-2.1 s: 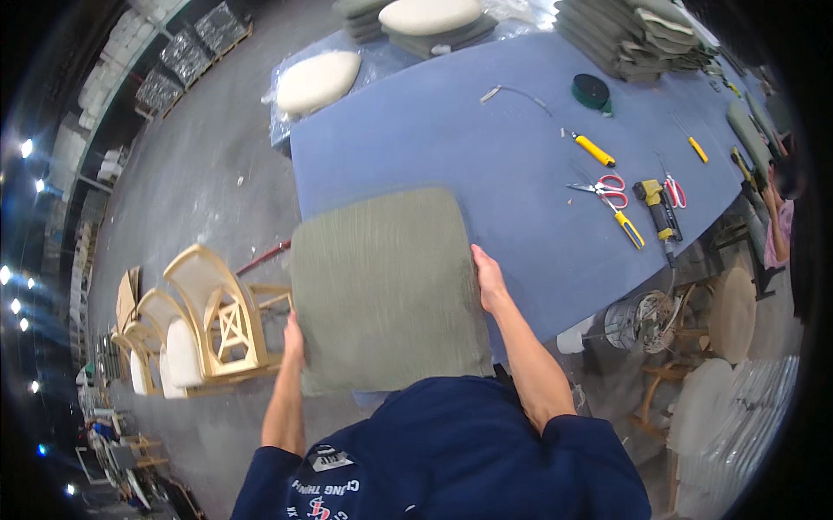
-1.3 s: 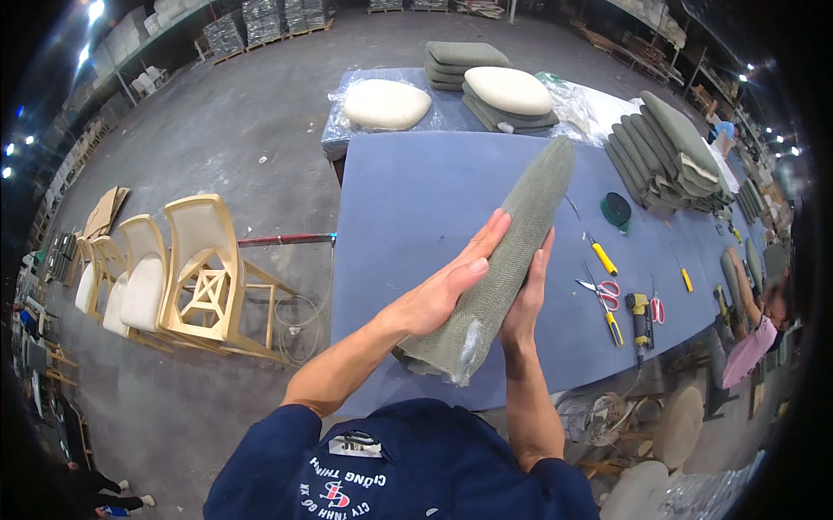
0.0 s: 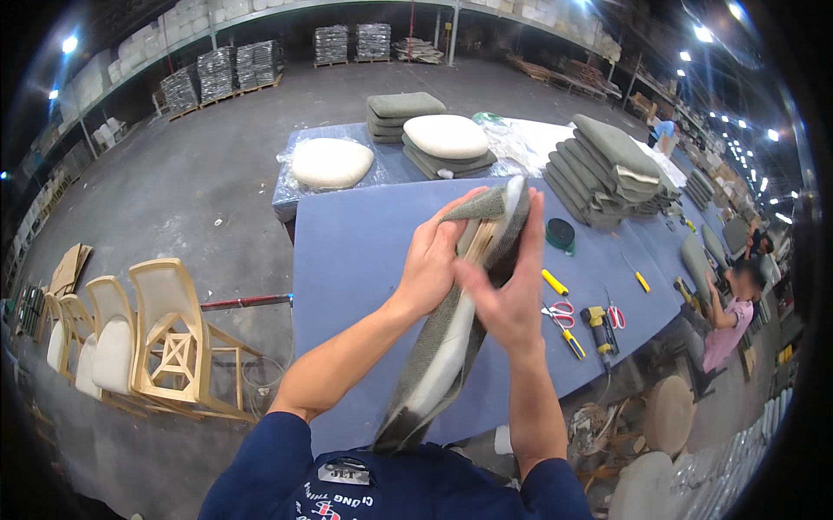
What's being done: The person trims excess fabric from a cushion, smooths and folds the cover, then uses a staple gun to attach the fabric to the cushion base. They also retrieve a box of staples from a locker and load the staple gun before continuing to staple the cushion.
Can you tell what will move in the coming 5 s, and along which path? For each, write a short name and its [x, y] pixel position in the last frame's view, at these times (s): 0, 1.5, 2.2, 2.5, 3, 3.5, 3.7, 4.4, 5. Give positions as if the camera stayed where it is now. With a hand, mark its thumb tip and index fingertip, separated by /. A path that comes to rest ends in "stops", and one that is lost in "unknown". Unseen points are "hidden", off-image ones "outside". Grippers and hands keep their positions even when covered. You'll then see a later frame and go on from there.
green fabric-covered seat cushion: [456, 305] [545, 291] [544, 294] [549, 276] [558, 270] [568, 268] [570, 272] [558, 266] [558, 262]
left hand: [458, 219]/[483, 194] [575, 325]/[580, 299] [576, 291]/[586, 266] [572, 323]/[579, 300] [584, 314]/[584, 306] [594, 321]/[589, 316] [594, 331]/[588, 323] [568, 313]/[554, 307] [563, 296]/[550, 292]
right hand: [467, 262]/[535, 196] [574, 322]/[592, 307] [613, 285]/[611, 271] [591, 329]/[586, 310] [585, 333]/[583, 325] [603, 329]/[597, 336] [607, 327]/[600, 336] [562, 339]/[561, 328] [582, 337]/[595, 320]

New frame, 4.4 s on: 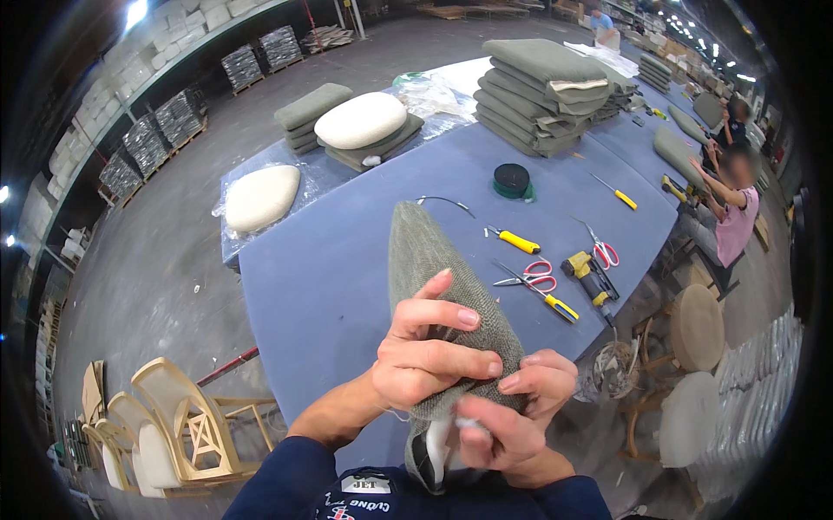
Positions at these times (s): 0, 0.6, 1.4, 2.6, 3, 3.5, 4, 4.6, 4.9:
green fabric-covered seat cushion: [445, 318] [437, 319] [401, 339] [358, 348] [351, 349] [339, 344] [356, 372] [271, 395] [314, 409]
yellow and black pneumatic staple gun: [590, 278] [586, 277] [661, 239] [535, 427] [543, 415] [536, 404] [548, 410] [513, 355] [502, 353]
left hand: [478, 377]/[449, 380] [452, 372]/[426, 374] [446, 394]/[422, 380] [420, 397]/[391, 389] [405, 415]/[400, 382] [400, 402]/[383, 382] [417, 360]/[382, 363] [163, 384]/[166, 346] [208, 432]/[209, 415]
right hand: [451, 439]/[454, 418] [577, 287]/[587, 265] [646, 257]/[645, 242] [531, 432]/[468, 355] [539, 421]/[473, 334] [503, 418]/[460, 333] [534, 451]/[512, 333] [522, 364]/[530, 332] [493, 356]/[499, 325]

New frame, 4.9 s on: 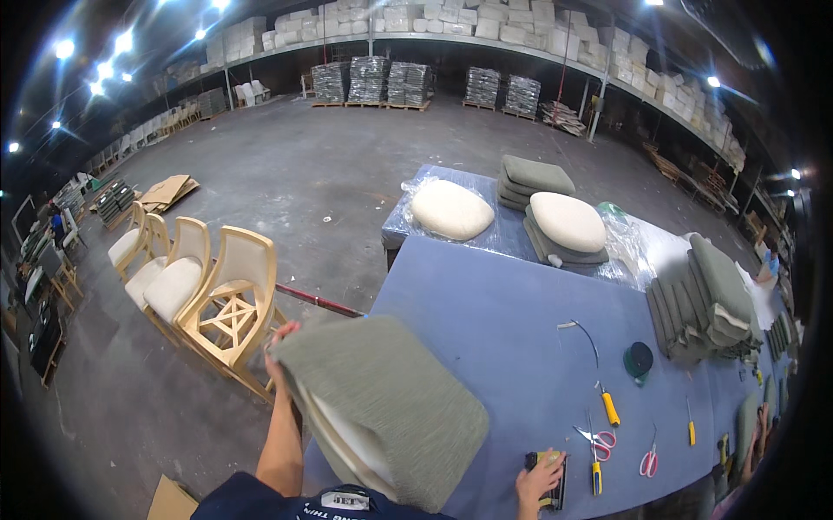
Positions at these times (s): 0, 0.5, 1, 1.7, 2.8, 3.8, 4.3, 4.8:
green fabric-covered seat cushion: [384, 406] [411, 422] [486, 425] [475, 445] [485, 411] [492, 378] [515, 375] [513, 345]
yellow and black pneumatic staple gun: [547, 476] [561, 462] stops
left hand: [276, 339]/[290, 330] [288, 397]/[308, 395] [408, 454]/[436, 405] outside/[464, 478] [524, 366]/[536, 320] [497, 437]/[517, 382] [533, 404]/[558, 356] [524, 393]/[536, 346]
right hand: [525, 474]/[551, 456] [503, 419]/[500, 409] [541, 374]/[554, 336] [547, 410]/[549, 379] [553, 354]/[559, 334] [528, 466]/[500, 449] [573, 420]/[534, 403] [525, 413]/[502, 415]

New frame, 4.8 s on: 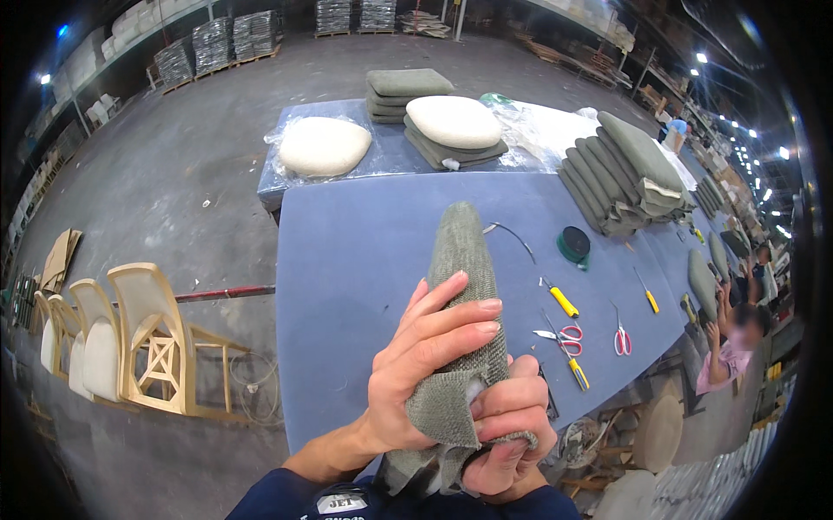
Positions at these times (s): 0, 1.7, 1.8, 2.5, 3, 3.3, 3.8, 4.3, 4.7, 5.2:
green fabric-covered seat cushion: [456, 338] [541, 358] [542, 357] [530, 345] [515, 360] [517, 362] [514, 372] [495, 375] stops
yellow and black pneumatic staple gun: [547, 396] [547, 396] [547, 396] hidden hidden hidden [670, 391] [644, 465] [647, 462] [647, 459]
left hand: [491, 389]/[487, 328] [550, 437]/[576, 349] [544, 445]/[573, 347] [566, 394]/[600, 346] [546, 405]/[579, 373] [550, 404]/[584, 372] [566, 394]/[597, 367] [555, 400]/[591, 368] [553, 406]/[594, 372] [555, 407]/[596, 375]
right hand: [512, 445]/[477, 437] [549, 457]/[546, 438] [546, 456]/[545, 436] [538, 448]/[552, 433] [580, 385]/[585, 367] [504, 402]/[530, 369] [645, 399]/[649, 381] [629, 467]/[647, 409] [628, 471]/[648, 415] [627, 475]/[645, 414]

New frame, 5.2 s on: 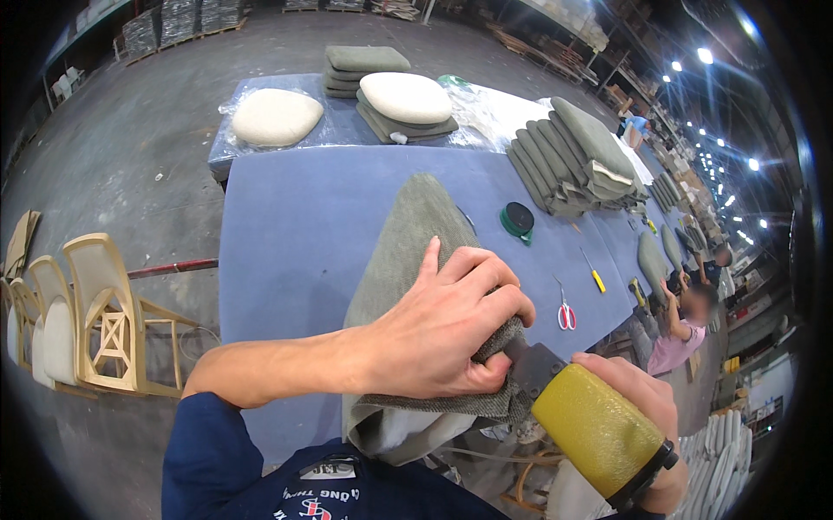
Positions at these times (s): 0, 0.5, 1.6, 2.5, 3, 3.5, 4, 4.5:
green fabric-covered seat cushion: [419, 315] [417, 316] [271, 347] [309, 330] [367, 361] [336, 370] [314, 369] [312, 372]
yellow and black pneumatic staple gun: [590, 416] [582, 417] [471, 352] stops
left hand: [483, 355]/[523, 319] [482, 349]/[521, 314] [180, 306]/[222, 280] [209, 471]/[196, 366] [359, 364]/[360, 315] [305, 391]/[286, 337] [316, 401]/[268, 340] [305, 404]/[297, 348]
right hand: [567, 430]/[579, 362] [566, 432]/[571, 361] [459, 355]/[472, 326] [450, 244]/[424, 226] [442, 307]/[406, 287] [350, 326]/[339, 300] [292, 283]/[278, 247] [263, 322]/[233, 262]

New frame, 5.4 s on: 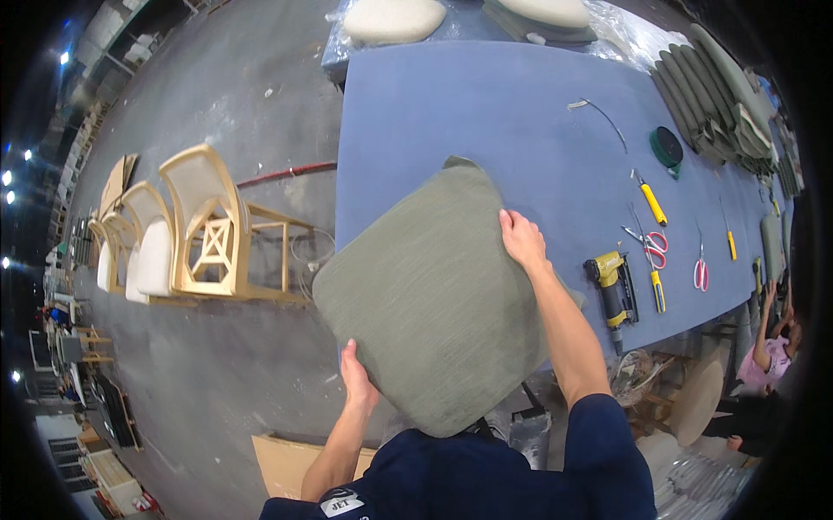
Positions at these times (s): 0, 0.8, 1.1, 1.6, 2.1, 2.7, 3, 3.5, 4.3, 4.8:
green fabric-covered seat cushion: [436, 299] [446, 311] [451, 305] [447, 297] [451, 302] [457, 301] [450, 299] [440, 305] stops
yellow and black pneumatic staple gun: [610, 286] [610, 286] [610, 286] [610, 286] [610, 286] [611, 282] [607, 280] [542, 315] [496, 320] [476, 323]
left hand: [350, 342]/[361, 335] [435, 211]/[422, 189] [443, 202]/[429, 205] [442, 202]/[429, 207] [447, 200]/[433, 204] [465, 203]/[445, 217] [465, 199]/[445, 215] [469, 201]/[455, 218] [471, 203]/[464, 216] [473, 203]/[464, 218]
right hand: [507, 213]/[512, 215] [491, 367]/[529, 354] [471, 344]/[513, 333] [485, 340]/[528, 330] [460, 249]/[498, 237] [594, 305]/[620, 281] [602, 292]/[627, 267] [537, 327]/[537, 306] [489, 332]/[489, 317] [470, 337]/[470, 323]

